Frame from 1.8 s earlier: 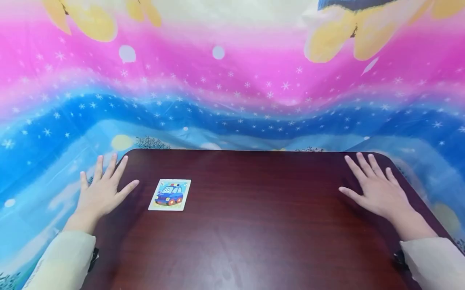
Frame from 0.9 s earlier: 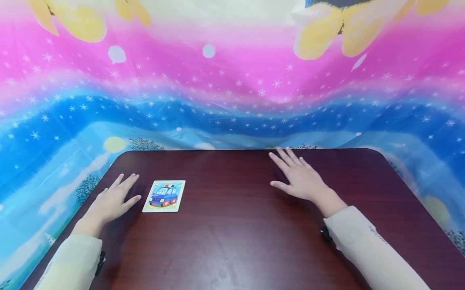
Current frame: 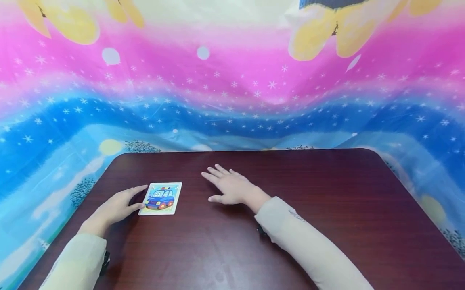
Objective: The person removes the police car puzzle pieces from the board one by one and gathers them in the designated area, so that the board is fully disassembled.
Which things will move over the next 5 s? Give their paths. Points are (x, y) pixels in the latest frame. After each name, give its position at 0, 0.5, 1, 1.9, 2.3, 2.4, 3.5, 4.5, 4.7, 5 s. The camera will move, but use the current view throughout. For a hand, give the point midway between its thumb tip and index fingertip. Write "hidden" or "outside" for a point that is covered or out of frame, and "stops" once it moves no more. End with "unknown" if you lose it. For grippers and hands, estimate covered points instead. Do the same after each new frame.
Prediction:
police car puzzle board: (161, 199) (160, 199) (161, 200) (178, 198) (189, 195) (192, 194) (212, 196) (229, 203) (233, 206) (240, 210)
left hand: (147, 197) (151, 198) (153, 200) (169, 201) (178, 198) (182, 197) (201, 200) (217, 207) (221, 210) (228, 214)

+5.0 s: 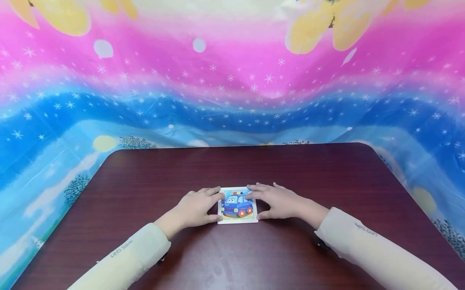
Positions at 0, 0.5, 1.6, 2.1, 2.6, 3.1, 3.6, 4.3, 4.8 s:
police car puzzle board: (238, 205) (247, 211) (255, 221) stops
left hand: (226, 209) (235, 216) (240, 218) stops
right hand: (252, 208) (263, 216) (264, 216) (250, 212) (247, 213) stops

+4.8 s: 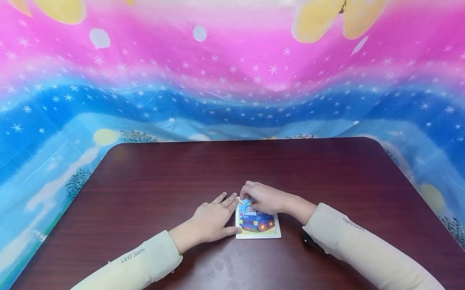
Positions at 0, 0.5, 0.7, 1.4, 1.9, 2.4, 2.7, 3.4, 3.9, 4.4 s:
blue and yellow corner puzzle piece: (245, 204) (245, 203) (244, 203) (249, 199) (261, 197) (277, 191) (283, 192) (287, 196) stops
right hand: (248, 206) (247, 204) (247, 202) (252, 196) (264, 194) (281, 187) (288, 188) (291, 191) (294, 190) (278, 192)

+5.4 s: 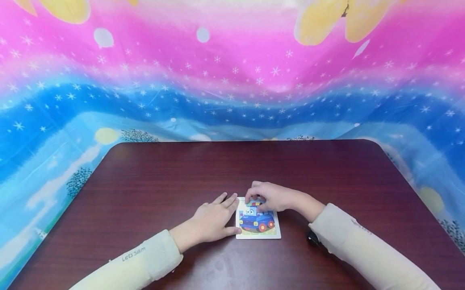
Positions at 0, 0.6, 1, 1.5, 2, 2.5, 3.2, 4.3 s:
puzzle piece with red siren: (256, 205) (256, 205) (254, 203) (255, 203) (257, 201) (266, 199) (291, 195) (307, 194)
right hand: (253, 209) (254, 210) (254, 209) (256, 204) (257, 203) (264, 198) (292, 191) (308, 191)

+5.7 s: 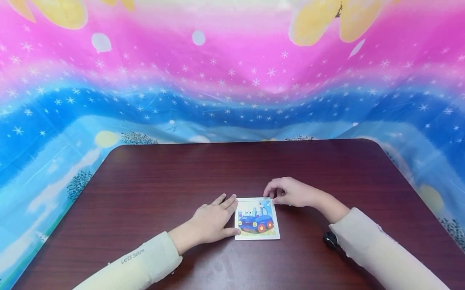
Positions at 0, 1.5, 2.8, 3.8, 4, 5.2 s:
light blue corner puzzle piece: (267, 205) (267, 205) (267, 203) (292, 195) (299, 195) (328, 195)
right hand: (271, 201) (265, 212) (267, 201) (292, 191) (299, 191) (329, 189)

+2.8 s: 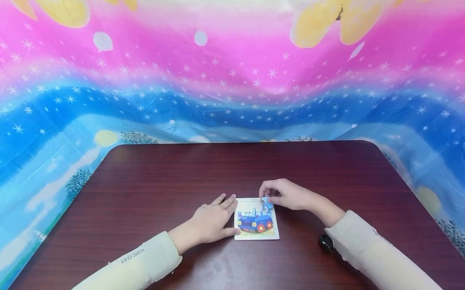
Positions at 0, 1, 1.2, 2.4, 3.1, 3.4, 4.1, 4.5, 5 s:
light blue corner puzzle piece: (267, 203) (291, 196) (299, 196) (328, 196) stops
right hand: (267, 201) (291, 192) (298, 191) (328, 190) (307, 186) (287, 188) (252, 209) (251, 214) (251, 218)

